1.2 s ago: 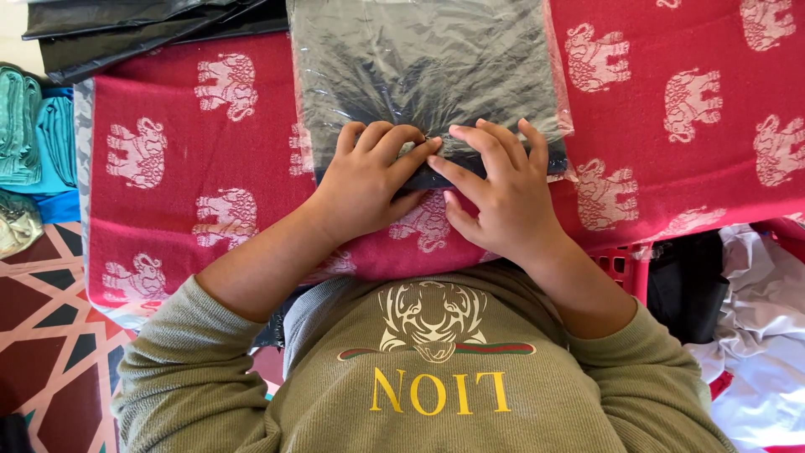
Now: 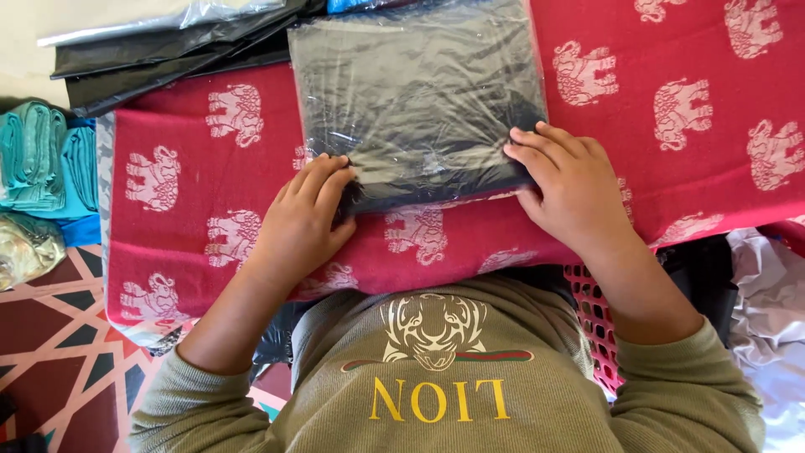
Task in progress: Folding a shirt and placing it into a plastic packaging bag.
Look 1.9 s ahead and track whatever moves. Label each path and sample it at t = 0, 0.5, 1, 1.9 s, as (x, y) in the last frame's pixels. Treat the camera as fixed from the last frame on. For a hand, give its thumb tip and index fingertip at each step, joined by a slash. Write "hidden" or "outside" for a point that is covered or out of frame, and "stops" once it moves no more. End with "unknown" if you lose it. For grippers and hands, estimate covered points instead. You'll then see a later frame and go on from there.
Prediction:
black polo shirt in clear plastic bag: (419, 107) (480, 184) (442, 198) (452, 193)
left hand: (350, 215)/(353, 173) (239, 176)/(204, 147) (318, 100)/(275, 48) (350, 206)/(325, 157)
right hand: (524, 184)/(510, 150) (697, 147)/(749, 95) (587, 50)/outside (534, 166)/(601, 102)

